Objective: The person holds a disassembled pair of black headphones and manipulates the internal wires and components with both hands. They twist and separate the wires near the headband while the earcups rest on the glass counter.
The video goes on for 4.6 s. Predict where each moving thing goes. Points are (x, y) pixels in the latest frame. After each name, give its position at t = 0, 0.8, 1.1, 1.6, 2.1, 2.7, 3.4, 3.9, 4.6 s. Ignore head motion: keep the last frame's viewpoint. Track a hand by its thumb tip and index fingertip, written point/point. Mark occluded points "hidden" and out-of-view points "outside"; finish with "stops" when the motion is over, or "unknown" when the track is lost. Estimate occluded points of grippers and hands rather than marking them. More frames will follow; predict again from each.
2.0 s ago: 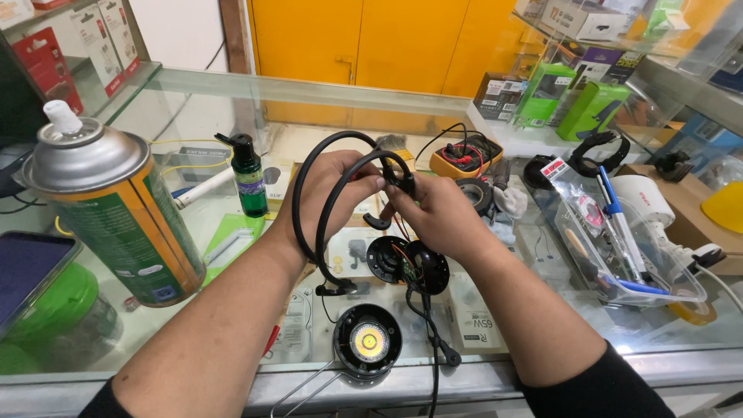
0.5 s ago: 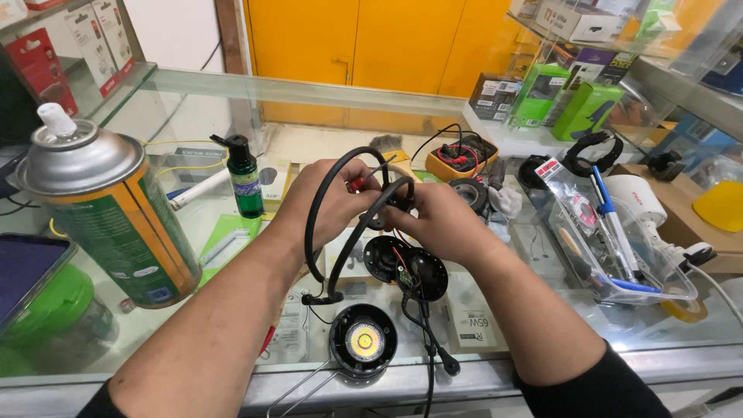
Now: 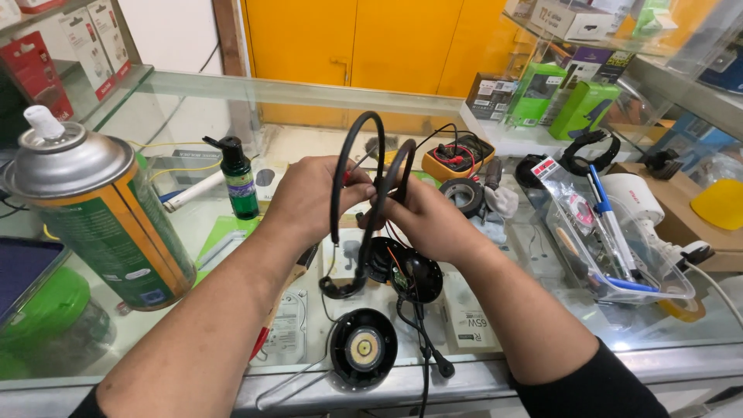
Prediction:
disassembled black headphones: (374, 250) (378, 245) (386, 245) (388, 245) (386, 249) (382, 250) stops
small red-handled screwdriver: (352, 172) (365, 175) (371, 177) (378, 178) (369, 181) (372, 183) (367, 189) (362, 187) (360, 184)
left hand: (368, 190)/(368, 187) (370, 186)/(369, 183) (371, 186)/(374, 181) (376, 179)/(385, 188) (378, 188)/(376, 181) (366, 190)/(366, 192) (373, 185)/(356, 206) stops
right hand: (365, 198)/(357, 198) (394, 181)/(387, 181) (413, 166)/(408, 162) (415, 164)/(408, 162) (406, 169)/(407, 165) (403, 173)/(395, 173) (398, 179)/(395, 185) stops

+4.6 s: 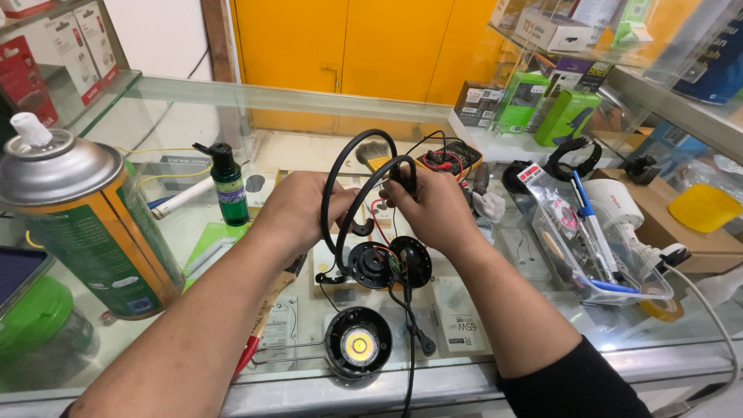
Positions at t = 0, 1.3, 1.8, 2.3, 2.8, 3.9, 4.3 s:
small red-handled screwdriver: (353, 193) (348, 199) (351, 200) (360, 195) (360, 194) (341, 199) (338, 181)
left hand: (366, 190)/(353, 217) (368, 207)/(348, 208) (356, 208)/(358, 209) (355, 193)/(360, 218) (354, 200)/(353, 220) (349, 203)/(341, 207) (362, 192)/(364, 184)
right hand: (393, 186)/(387, 191) (386, 190)/(381, 188) (396, 191)/(397, 180) (388, 187)/(381, 184) (393, 189)/(389, 190) (388, 194)/(386, 197) (366, 202)/(364, 194)

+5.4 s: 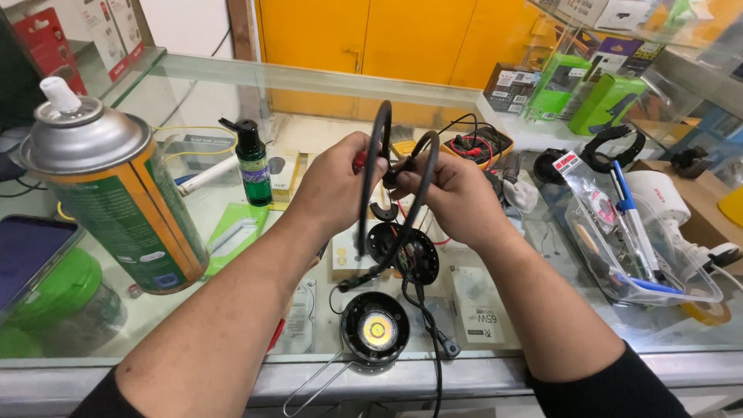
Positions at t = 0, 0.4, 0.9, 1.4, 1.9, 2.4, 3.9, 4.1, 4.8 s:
disassembled black headphones: (389, 242) (411, 235) (399, 234) (396, 237) (375, 219) (371, 213) (369, 236) stops
small red-handled screwdriver: (361, 159) (361, 157) (361, 157) (366, 158) (334, 156) (330, 155) (359, 168) stops
left hand: (385, 163)/(384, 161) (387, 167)/(393, 157) (378, 162)/(379, 166) (393, 163)/(388, 165) (365, 158)/(361, 172) (363, 155)/(360, 170) (375, 186)/(366, 199) (378, 181)/(376, 195) (382, 185)/(375, 194)
right hand: (395, 181)/(398, 178) (405, 168)/(404, 172) (392, 176)/(392, 179) (395, 171)/(397, 177) (489, 196)/(484, 185) (411, 235)/(407, 229) (547, 311)/(537, 300) (663, 301)/(640, 281) (651, 228)/(611, 219)

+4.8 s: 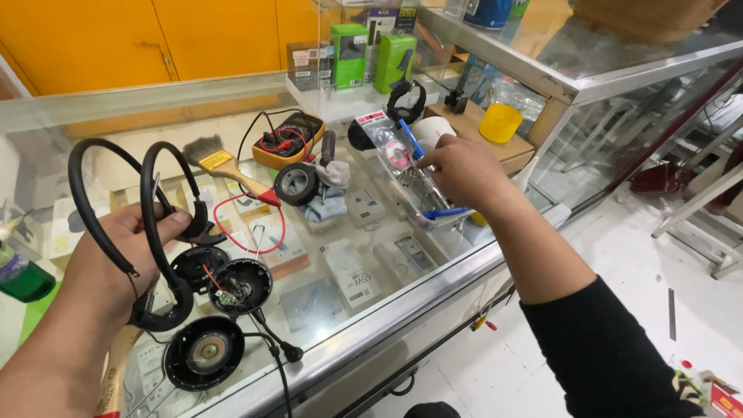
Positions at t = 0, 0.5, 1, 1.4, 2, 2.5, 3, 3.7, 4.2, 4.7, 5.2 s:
disassembled black headphones: (192, 273) (180, 269) (177, 270) (230, 261) (247, 238) (235, 241) (235, 241) (230, 248) (228, 251) (225, 251) (224, 257)
small red-handled screwdriver: (154, 203) (144, 219) (143, 222) (151, 212) (131, 216) (141, 203) outside outside outside stops
left hand: (188, 216)/(189, 225) (185, 211)/(172, 244) (177, 217)/(177, 226) (209, 204)/(199, 209) (196, 205)/(179, 231) (181, 216)/(165, 214) outside outside (65, 400)/(68, 388) (64, 401)/(75, 389) (58, 405)/(78, 391)
right hand: (435, 168)/(412, 168) (420, 183)/(415, 185) (423, 181)/(417, 180) (283, 212)/(275, 192) (232, 206)/(240, 214) (219, 203)/(229, 210) (217, 204)/(219, 204) (212, 210)/(215, 211) (225, 205)/(227, 209) (221, 207)/(225, 211) (218, 209)/(220, 210)

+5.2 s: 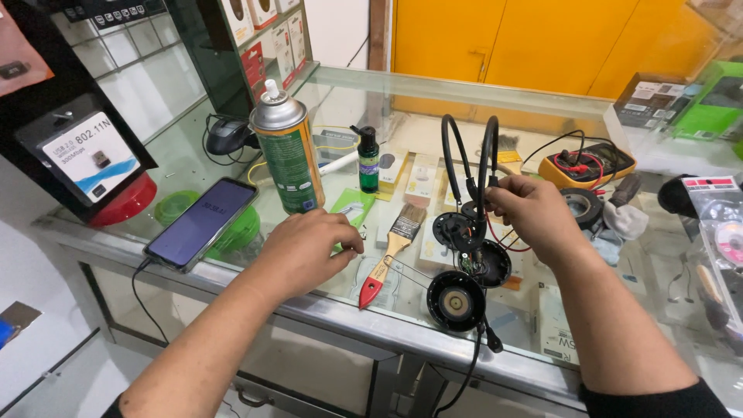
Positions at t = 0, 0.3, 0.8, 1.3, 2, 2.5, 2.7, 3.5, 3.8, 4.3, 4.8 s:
disassembled black headphones: (468, 232) (463, 234) (453, 234) (445, 226) (441, 226) (440, 226) (441, 229) (440, 230) (436, 227) stops
left hand: (349, 255)/(357, 255) (366, 249)/(365, 246) (473, 168)/(470, 171) (474, 164)/(472, 169) (472, 170)/(470, 172) (471, 172)/(469, 177) (475, 175)/(474, 177) (474, 176)/(471, 174) (468, 171)/(463, 171) (466, 172)/(464, 171) (456, 177)/(459, 179)
right hand: (488, 194)/(487, 195) (482, 195)/(481, 200) (477, 182)/(480, 181) (462, 182)/(461, 172) (465, 188)/(468, 174) (466, 182)/(474, 185) (468, 183)/(476, 185) (467, 182)/(475, 186) (466, 182)/(470, 183) (461, 186)/(468, 183) (457, 194)/(463, 184)

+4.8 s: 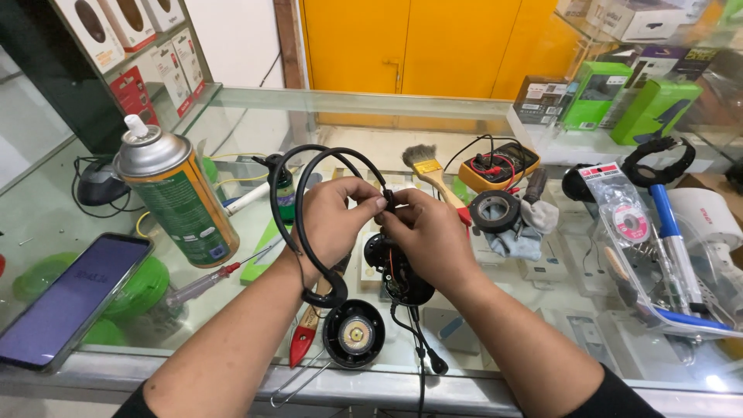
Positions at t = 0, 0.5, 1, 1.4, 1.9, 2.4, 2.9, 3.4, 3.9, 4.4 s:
disassembled black headphones: (362, 258) (365, 260) (385, 253) stops
small red-handled screwdriver: (216, 276) (216, 276) (218, 269) (220, 264) (362, 293) (371, 221) stops
left hand: (377, 200)/(381, 201) (375, 203)/(382, 207) (324, 221)/(329, 219) (217, 295)/(214, 272) (368, 299)/(371, 278) (359, 230)/(356, 241) (353, 232)/(358, 238) (355, 233)/(361, 229) (355, 230)/(356, 234) (357, 229)/(356, 226)
right hand: (381, 218)/(387, 205) (388, 211)/(381, 207) (403, 200)/(395, 206) (401, 205)/(397, 209) (398, 212)/(397, 218) (395, 220)/(399, 212) (396, 221)/(399, 211) (397, 221)/(396, 213) (390, 225)/(395, 212) (392, 218)/(401, 211)

